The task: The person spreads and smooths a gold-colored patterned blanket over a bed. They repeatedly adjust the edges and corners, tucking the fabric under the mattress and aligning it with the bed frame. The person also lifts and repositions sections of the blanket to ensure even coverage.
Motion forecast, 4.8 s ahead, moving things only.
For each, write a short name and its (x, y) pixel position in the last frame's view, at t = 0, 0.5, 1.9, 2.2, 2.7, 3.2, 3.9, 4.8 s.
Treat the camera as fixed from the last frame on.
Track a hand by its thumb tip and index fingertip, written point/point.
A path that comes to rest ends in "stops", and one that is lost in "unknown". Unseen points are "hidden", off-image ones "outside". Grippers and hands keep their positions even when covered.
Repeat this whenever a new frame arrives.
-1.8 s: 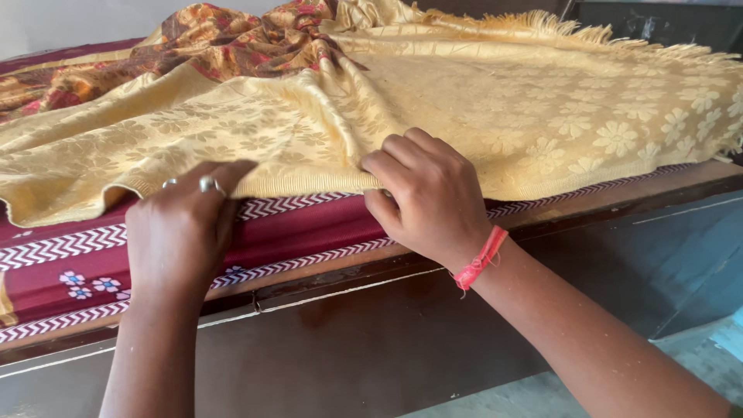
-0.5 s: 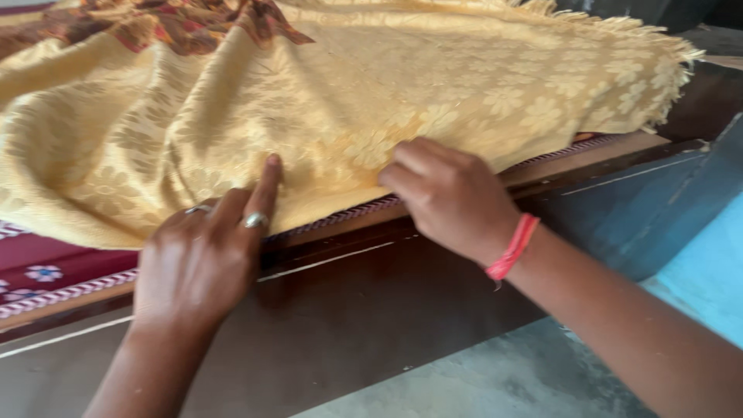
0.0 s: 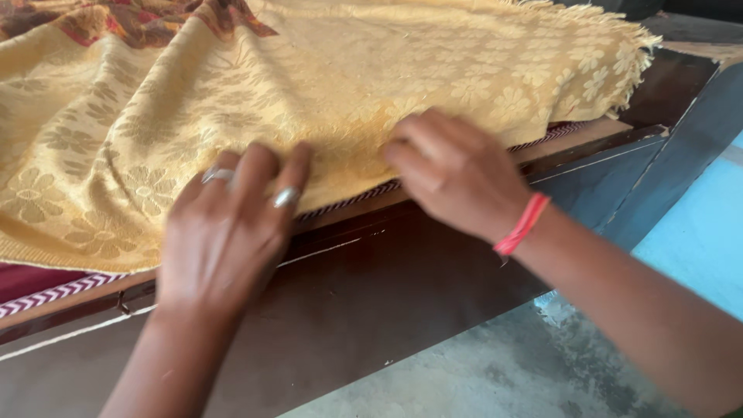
gold patterned fringed blanket: (279, 104) (303, 85) (372, 54) (372, 62) (390, 61) (367, 66) (374, 62) (377, 71)
left hand: (265, 183)/(297, 147) (367, 192)/(384, 180) (547, 135)/(573, 49) (548, 140)/(571, 50) (565, 130)/(573, 47) (563, 141)/(593, 65) (562, 136)/(588, 65) (545, 137)/(596, 62)
right hand: (393, 157)/(392, 157) (506, 142)/(497, 137) (643, 48)/(656, 42) (639, 53)/(667, 34) (653, 68)/(651, 34) (640, 84)/(638, 67) (604, 92)/(615, 96) (599, 119)/(602, 134)

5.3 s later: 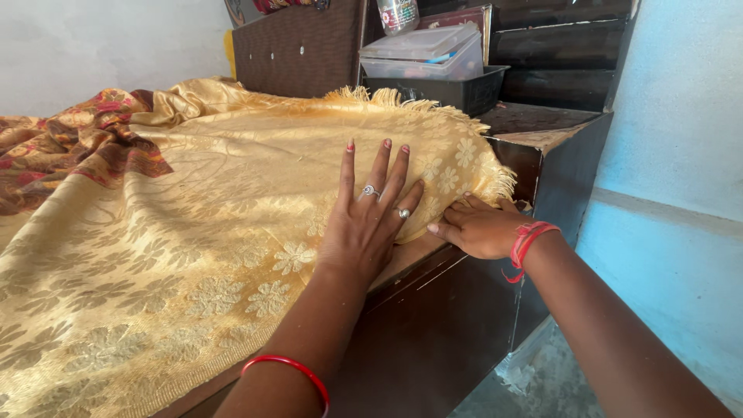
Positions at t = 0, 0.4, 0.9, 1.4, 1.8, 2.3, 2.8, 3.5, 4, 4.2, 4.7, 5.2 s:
gold patterned fringed blanket: (209, 215) (209, 219) (209, 223) (203, 221) (202, 214) (188, 211) (185, 196) (197, 157) (197, 161) (200, 144) stops
left hand: (393, 234)/(423, 178) (395, 244)/(422, 180) (397, 247)/(420, 183) (381, 241)/(413, 172) (361, 248)/(390, 170) (360, 246)/(385, 164) (341, 177)/(328, 151) (325, 150)/(302, 141) (323, 133)/(304, 139) (317, 133)/(307, 132) (320, 143)/(313, 145) (317, 145)/(308, 146)
right hand: (434, 228)/(443, 212) (432, 230)/(453, 227) (421, 237)/(465, 235) (413, 247)/(436, 236) (417, 243)/(445, 237) (412, 238)/(414, 240) (425, 138)/(428, 143) (362, 125)/(361, 124) (350, 123)/(346, 120) (356, 125)/(348, 117) (352, 141)/(345, 127) (351, 155)/(347, 138)

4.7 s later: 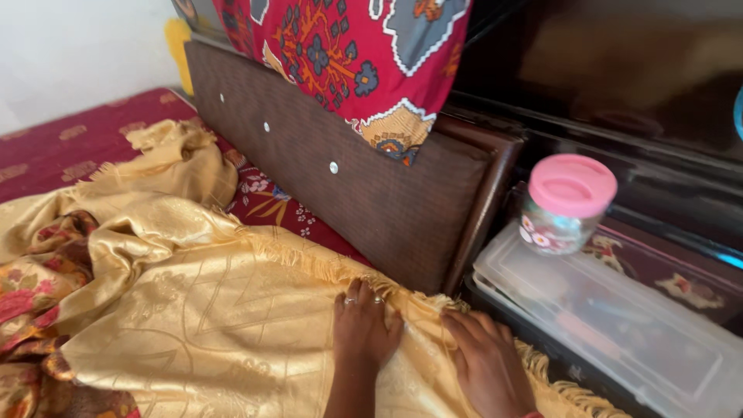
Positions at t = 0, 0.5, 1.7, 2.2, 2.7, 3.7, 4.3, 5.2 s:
gold patterned fringed blanket: (197, 325) (200, 319) (203, 297) (207, 284) (206, 280) (212, 278) (207, 275) (216, 296)
left hand: (394, 309)/(376, 289) (388, 309)/(367, 288) (393, 300)/(376, 293) (388, 302)/(373, 285) (363, 278)/(355, 261) (370, 285)/(358, 258) (370, 283)/(363, 255) (385, 313)/(385, 290)
right hand: (459, 348)/(445, 310) (455, 370)/(445, 327) (456, 357)/(445, 314) (459, 362)/(451, 321) (379, 340)/(398, 296) (377, 363)/(390, 292) (369, 354)/(393, 290) (384, 376)/(408, 316)

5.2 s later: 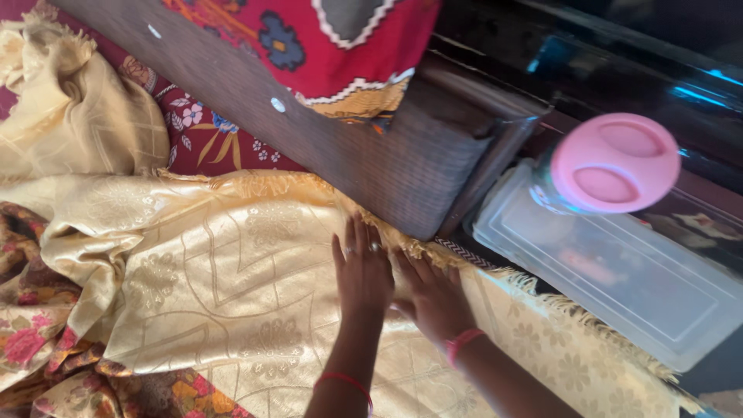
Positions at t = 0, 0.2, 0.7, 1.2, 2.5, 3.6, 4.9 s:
gold patterned fringed blanket: (209, 302) (220, 306) (242, 305) (243, 303) (251, 294) (251, 299) (260, 305)
left hand: (377, 248)/(369, 223) (410, 276)/(413, 246) (466, 292)/(478, 254) (469, 287)/(478, 254) (464, 279)/(455, 246) (439, 271)/(411, 241) (506, 320)/(512, 275)
right hand: (393, 305)/(400, 248) (448, 307)/(447, 270) (488, 306)/(495, 270) (489, 307)/(496, 272) (494, 298)/(494, 268) (452, 295)/(450, 260) (538, 339)/(545, 303)

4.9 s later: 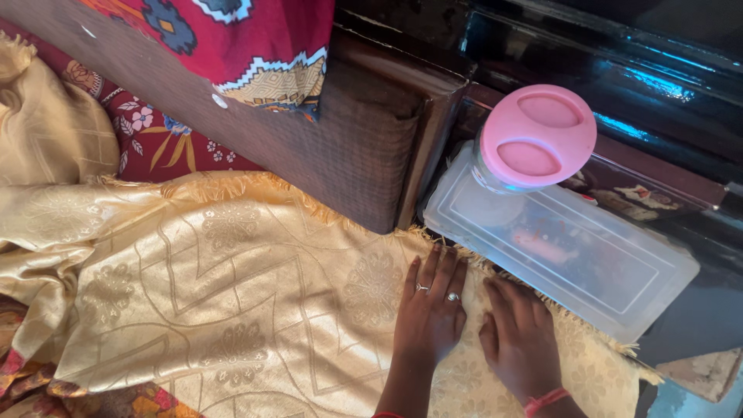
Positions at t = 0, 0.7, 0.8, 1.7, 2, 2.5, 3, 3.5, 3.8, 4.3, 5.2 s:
gold patterned fringed blanket: (203, 308) (205, 300) (203, 300) (219, 298) (224, 295) (230, 299) (226, 308) (239, 312) (246, 314) (253, 307) (260, 325)
left hand: (458, 304)/(460, 258) (470, 290)/(466, 262) (472, 291)/(470, 260) (490, 302)/(484, 275) (495, 303)/(492, 272) (507, 301)/(495, 277) (509, 306)/(498, 279) (505, 303)/(495, 270) (503, 298)/(488, 269) stops
right hand: (487, 319)/(491, 283) (494, 326)/(490, 290) (503, 333)/(502, 295) (504, 319)/(507, 286) (540, 337)/(545, 302) (536, 328)/(542, 301) (539, 323)/(539, 303) (541, 328)/(539, 297) (539, 327)/(538, 295) (538, 328)/(534, 300) (540, 328)/(536, 302)

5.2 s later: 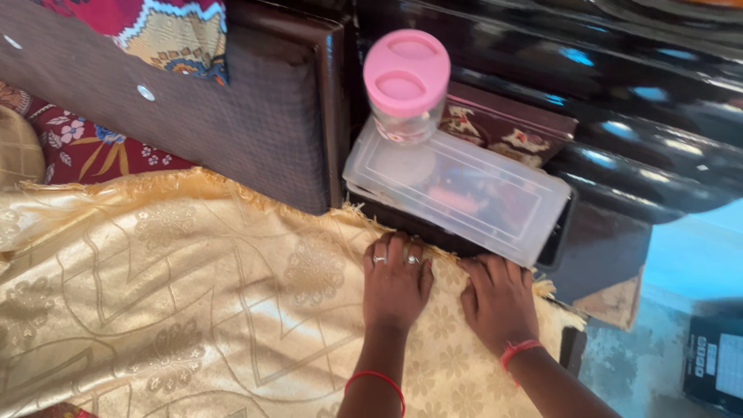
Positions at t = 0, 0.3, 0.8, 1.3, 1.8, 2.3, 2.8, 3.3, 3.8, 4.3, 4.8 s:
gold patterned fringed blanket: (186, 308) (194, 323) (211, 320) (213, 305) (211, 300) (211, 314) (216, 334) (208, 380) (167, 408) (134, 397) outside
left hand: (430, 262)/(418, 241) (433, 267)/(428, 240) (483, 296)/(479, 259) (485, 293)/(477, 259) (486, 290)/(476, 256) (485, 288)/(475, 263) (483, 285)/(472, 259) (471, 341)/(448, 299) (320, 397)/(267, 376) (311, 398)/(261, 377) (296, 411)/(252, 387)
right hand: (470, 286)/(463, 262) (473, 288)/(465, 262) (504, 298)/(508, 267) (501, 296)/(504, 271) (503, 295)/(504, 270) (500, 299)/(500, 270) (502, 296)/(500, 268) (502, 298)/(497, 270) (382, 367)/(368, 337) (318, 373)/(310, 344) (319, 371)/(302, 348)

